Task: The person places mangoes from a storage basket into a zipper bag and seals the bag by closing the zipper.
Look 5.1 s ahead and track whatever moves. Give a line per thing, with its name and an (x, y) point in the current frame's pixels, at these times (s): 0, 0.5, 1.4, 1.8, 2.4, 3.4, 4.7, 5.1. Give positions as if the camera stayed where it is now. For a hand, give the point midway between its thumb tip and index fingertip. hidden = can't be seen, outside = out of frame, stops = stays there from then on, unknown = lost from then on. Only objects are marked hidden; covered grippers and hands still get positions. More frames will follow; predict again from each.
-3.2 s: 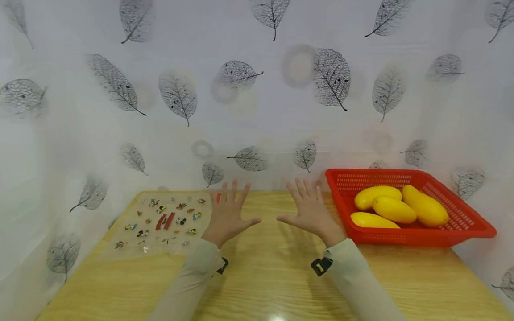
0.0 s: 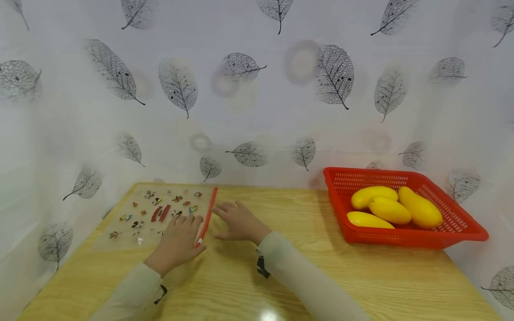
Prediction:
clear cartoon-print zipper bag with red zipper: (158, 215) (158, 215) (159, 214) (160, 216) (169, 218) (187, 217) (198, 215) (203, 217)
left hand: (202, 234) (200, 241) (195, 244) (197, 242) (196, 245) (207, 241) (209, 236) (217, 230)
right hand: (212, 223) (207, 227) (201, 233) (204, 233) (217, 229) (224, 230) (241, 210) (244, 210)

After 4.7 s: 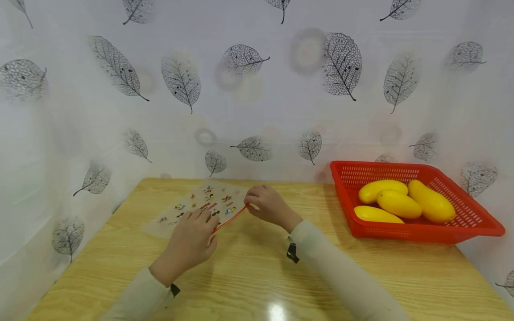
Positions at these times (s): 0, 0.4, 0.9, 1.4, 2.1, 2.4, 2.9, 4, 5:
clear cartoon-print zipper bag with red zipper: (202, 211) (207, 213) (209, 215) (211, 215) (212, 214) (209, 215) (202, 218) (209, 222) (207, 218)
left hand: (214, 232) (221, 226) (238, 220) (237, 222) (234, 211) (231, 206) (221, 196) (229, 221) (221, 210)
right hand: (245, 206) (248, 205) (253, 206) (253, 206) (255, 212) (255, 214) (255, 216) (263, 211) (260, 216)

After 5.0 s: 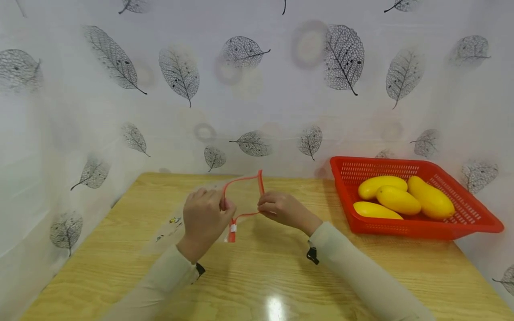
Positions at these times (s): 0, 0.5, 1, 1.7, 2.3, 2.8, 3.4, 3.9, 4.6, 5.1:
right hand: (259, 212) (257, 209) (257, 214) (258, 212) (262, 206) (273, 198) (297, 186) (324, 179) (356, 176) (370, 179)

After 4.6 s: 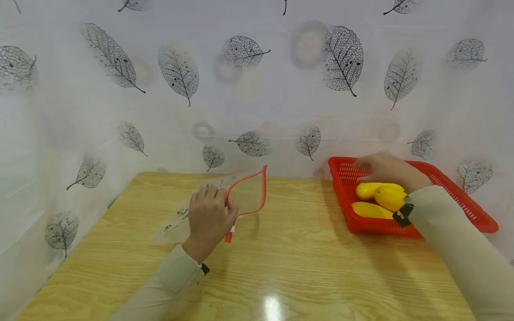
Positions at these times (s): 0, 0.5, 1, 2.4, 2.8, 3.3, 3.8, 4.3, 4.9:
yellow mango: (395, 200) (395, 200) (395, 200) (396, 200) (393, 200) (393, 199) (391, 199) (380, 194) (372, 192)
right hand: (355, 176) (368, 179) (381, 185) (391, 195) (384, 193) (388, 193) (391, 194) (381, 189) (374, 189)

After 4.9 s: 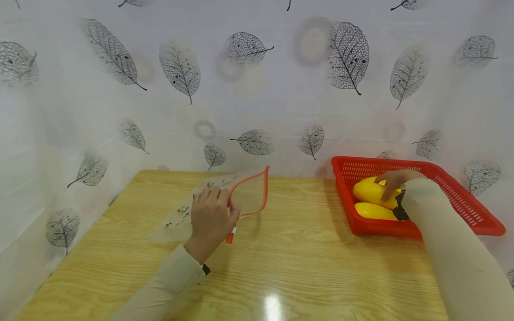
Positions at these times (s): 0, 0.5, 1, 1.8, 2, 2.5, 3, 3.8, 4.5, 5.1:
right hand: (378, 189) (372, 192) (369, 190) (366, 188) stops

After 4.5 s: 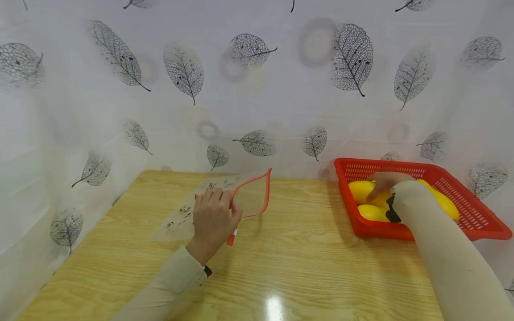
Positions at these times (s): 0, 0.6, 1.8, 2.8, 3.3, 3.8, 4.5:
yellow mango: (373, 193) (373, 191) (374, 182) (358, 169) (342, 164) (326, 167) (307, 176)
right hand: (366, 191) (369, 188) (372, 179) (358, 170) (343, 164) (329, 167) (310, 177)

